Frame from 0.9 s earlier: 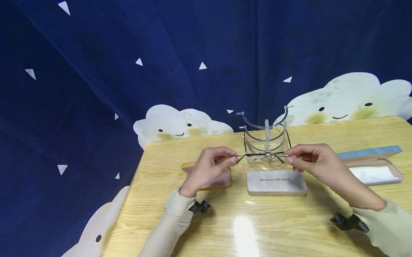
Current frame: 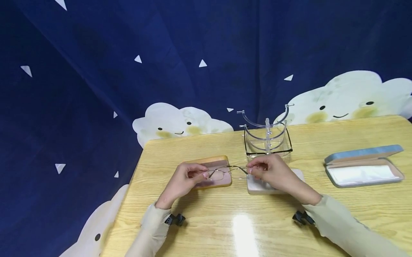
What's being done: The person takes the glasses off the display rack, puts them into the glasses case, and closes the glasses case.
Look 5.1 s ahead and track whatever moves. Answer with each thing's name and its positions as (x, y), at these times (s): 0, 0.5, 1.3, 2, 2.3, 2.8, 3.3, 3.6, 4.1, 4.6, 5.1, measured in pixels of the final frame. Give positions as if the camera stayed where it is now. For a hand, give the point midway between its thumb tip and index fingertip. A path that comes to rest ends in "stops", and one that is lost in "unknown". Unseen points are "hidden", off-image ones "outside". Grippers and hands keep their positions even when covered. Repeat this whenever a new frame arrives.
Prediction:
thin gold-rimmed glasses: (227, 171) (210, 173) (205, 176) (207, 182) (207, 182) (207, 182) (207, 182) (207, 182) (207, 182) (207, 182) hidden
left hand: (212, 174) (197, 175) (193, 177) (190, 177) (187, 166) (188, 165) (191, 168) (190, 169) (189, 170) (189, 170) (189, 174)
right hand: (249, 170) (233, 170) (228, 172) (233, 170) (226, 165) (226, 162) (220, 169) (225, 173) stops

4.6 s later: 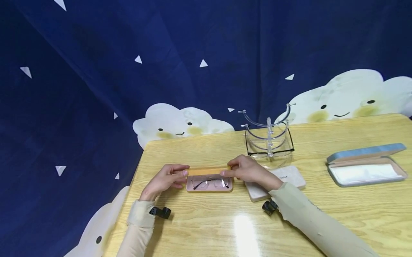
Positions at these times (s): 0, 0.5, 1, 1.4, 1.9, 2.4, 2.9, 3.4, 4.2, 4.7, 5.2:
left hand: (191, 170) (190, 175) (191, 170) (201, 163) (226, 158) (243, 152) (251, 153) (253, 156) (251, 149) stops
right hand: (226, 172) (226, 173) (230, 172) (241, 170) (261, 168) (289, 155) (294, 150) (291, 153) (295, 144) (297, 144) (300, 142)

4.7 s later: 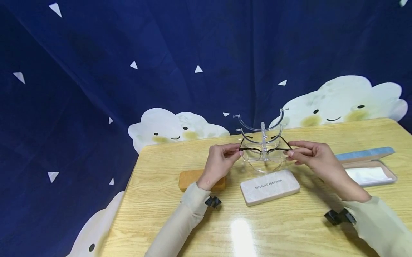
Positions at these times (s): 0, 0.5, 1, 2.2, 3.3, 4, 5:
black-framed glasses: (265, 151) (268, 150) (270, 152) (274, 155) (266, 224) (275, 215) (260, 146)
left hand: (244, 149) (246, 150) (246, 151) (244, 153) (260, 200) (271, 193) (240, 147)
right hand: (290, 147) (294, 145) (298, 148) (309, 153) (283, 222) (272, 191) (286, 154)

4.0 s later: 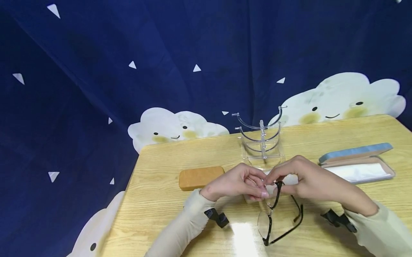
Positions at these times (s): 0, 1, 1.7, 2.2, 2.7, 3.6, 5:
black-framed glasses: (274, 212) (259, 144) (264, 145) (266, 144) (267, 145) (267, 146) (268, 151)
left hand: (270, 190) (239, 145) (235, 138) (237, 143) (237, 144) (239, 145) (241, 143)
right hand: (271, 188) (284, 151) (293, 147) (298, 139) (296, 141) (298, 142) (295, 150)

